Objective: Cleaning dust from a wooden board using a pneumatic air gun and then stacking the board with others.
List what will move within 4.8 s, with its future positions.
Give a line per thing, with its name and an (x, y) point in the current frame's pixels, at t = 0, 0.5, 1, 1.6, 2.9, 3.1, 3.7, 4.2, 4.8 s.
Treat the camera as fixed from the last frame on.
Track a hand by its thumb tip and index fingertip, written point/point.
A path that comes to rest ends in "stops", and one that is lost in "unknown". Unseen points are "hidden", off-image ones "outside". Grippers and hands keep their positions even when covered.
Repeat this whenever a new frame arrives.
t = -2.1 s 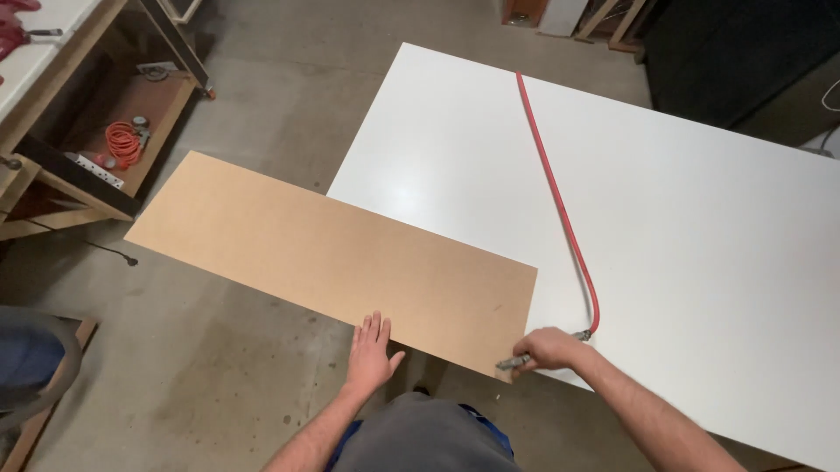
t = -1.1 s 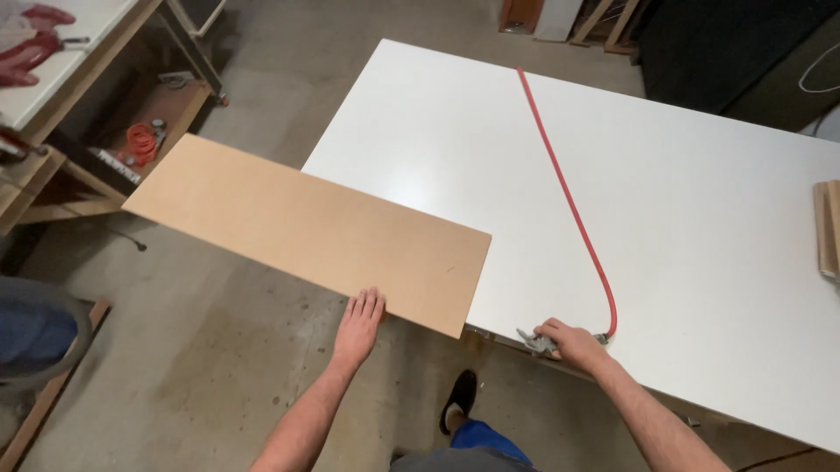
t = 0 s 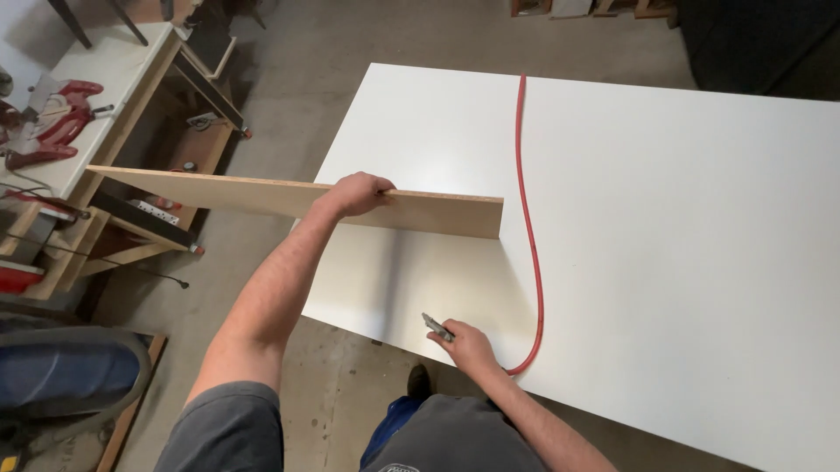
long tan MDF board: (302, 203) (299, 187) (316, 243) (320, 261) (337, 273) (342, 275) (337, 276) stops
metal air gun with red hose: (442, 330) (545, 298) (593, 358) (524, 354) (540, 286) (502, 390) (516, 279) (466, 372) (447, 325)
left hand: (390, 203)/(390, 200) (379, 150)/(358, 159) (421, 216)/(403, 226) (411, 243)/(401, 226) (450, 363)/(425, 339) (450, 364)/(426, 340) (448, 364)/(424, 338) (433, 358)/(414, 332) (411, 347)/(394, 321)
right hand: (428, 336)/(442, 337) (532, 283)/(522, 302) (580, 346)/(592, 340) (504, 362)/(515, 347) (525, 293)/(538, 301) (492, 404)/(508, 398) (501, 288)/(517, 294) (457, 386)/(472, 376) (437, 335)/(449, 334)

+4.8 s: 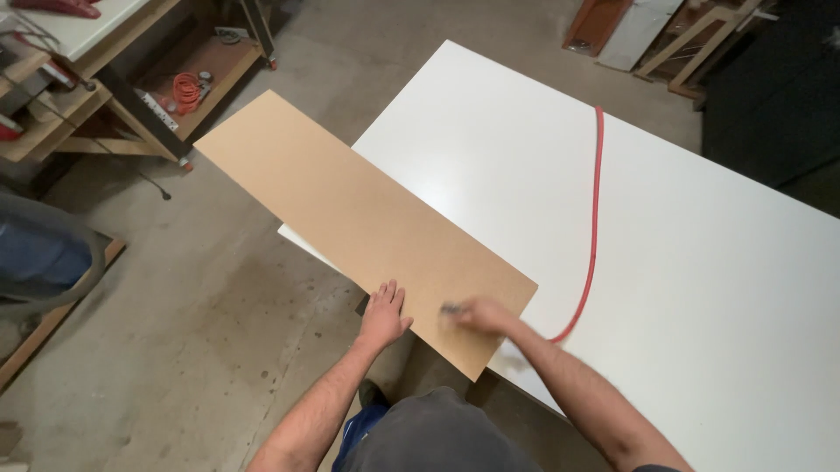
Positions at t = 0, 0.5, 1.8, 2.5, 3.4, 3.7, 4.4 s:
metal air gun with red hose: (457, 309) (459, 266) (425, 234) (429, 204) (394, 186) (387, 174) (332, 203)
left hand: (412, 320)/(401, 291) (393, 312)/(388, 283) (366, 276)/(362, 252) (350, 265)/(348, 240) (330, 236)/(326, 214) (320, 221)/(317, 199) (312, 215)/(311, 194)
right hand: (446, 315)/(453, 318) (445, 271)/(456, 282) (415, 244)/(421, 244) (411, 204)/(422, 220) (378, 187)/(391, 202) (371, 175)/(385, 190) (324, 211)/(342, 217)

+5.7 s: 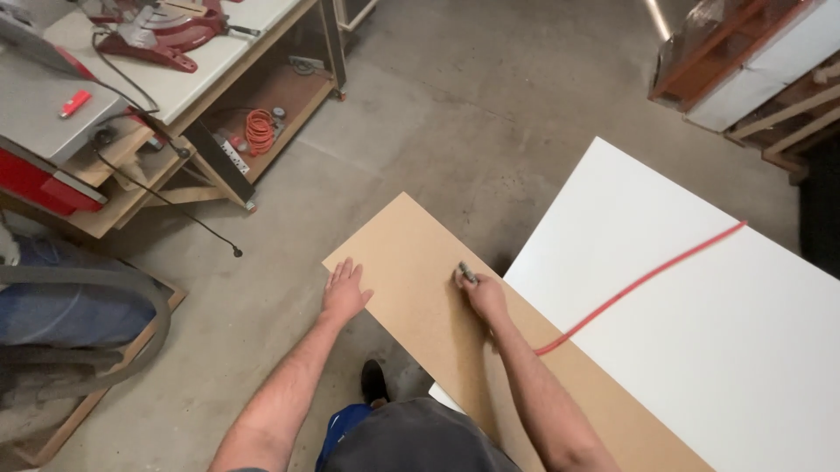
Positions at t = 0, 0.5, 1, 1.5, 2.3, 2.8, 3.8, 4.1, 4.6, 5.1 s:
long tan MDF board: (512, 367) (509, 364) (508, 363) (499, 351) (486, 347) (498, 354) (538, 398) stops
metal air gun with red hose: (469, 274) (434, 253) (391, 277) (383, 243) (347, 259) (436, 322) outside outside outside outside
left hand: (371, 292)/(359, 267) (346, 274)/(333, 256) (344, 276)/(334, 257) (339, 271)/(332, 258) (323, 264)/(329, 258) (371, 290)/(356, 263) outside/(499, 440) outside outside outside
right hand: (451, 280)/(461, 289) (426, 262)/(434, 265) (388, 292)/(402, 293) (381, 259)/(396, 261) (343, 270)/(359, 274) (434, 329)/(444, 334) unknown

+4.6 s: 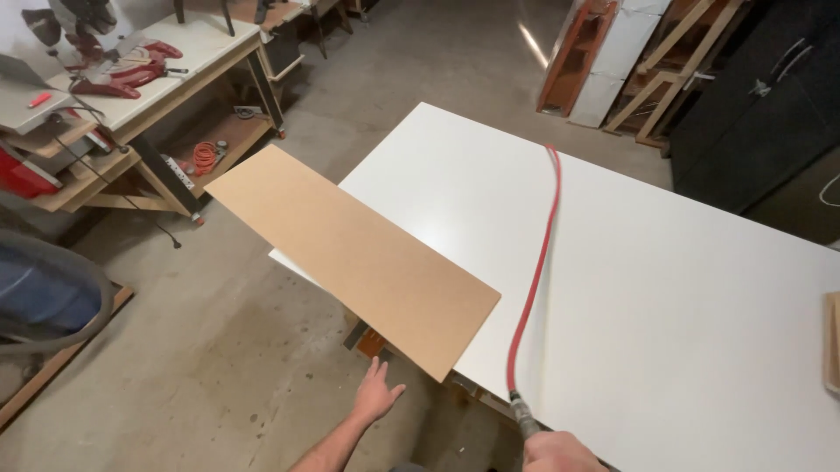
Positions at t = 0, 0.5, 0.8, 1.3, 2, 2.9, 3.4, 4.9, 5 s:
long tan MDF board: (350, 254) (350, 254) (350, 254) (350, 254) (342, 253) (354, 274) (402, 257) hidden hidden
metal air gun with red hose: (528, 426) (640, 410) (722, 399) (572, 374) (531, 366) (531, 366) hidden hidden hidden
left hand: (404, 387)/(382, 364) (435, 395)/(406, 379) (421, 401)/(391, 388) (395, 353)/(372, 358) (329, 294)/(323, 305) (310, 279)/(305, 284) (353, 282)/(362, 267) outside unknown

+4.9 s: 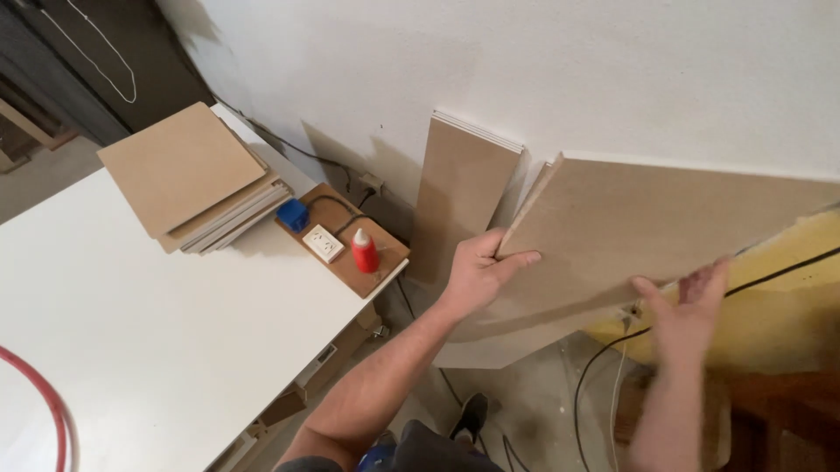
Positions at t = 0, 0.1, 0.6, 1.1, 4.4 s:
long tan MDF board: (597, 249) (605, 241) (507, 212) (461, 190) hidden
left hand: (527, 254)/(522, 248) (539, 236)/(536, 221) (460, 198)/(450, 183) (425, 186)/(412, 183) outside
right hand: (626, 284)/(702, 274) (649, 295)/(675, 279) (534, 250)/(549, 276) (491, 216)/(495, 215) outside

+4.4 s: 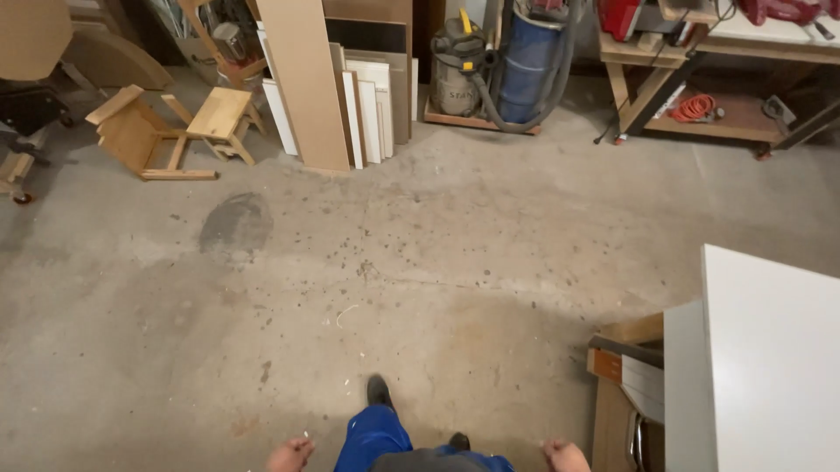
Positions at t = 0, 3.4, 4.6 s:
long tan MDF board: (306, 72) (479, 145) (708, 282)
right hand: (540, 440)/(544, 457) (496, 383)/(507, 382) (623, 431)/(620, 430)

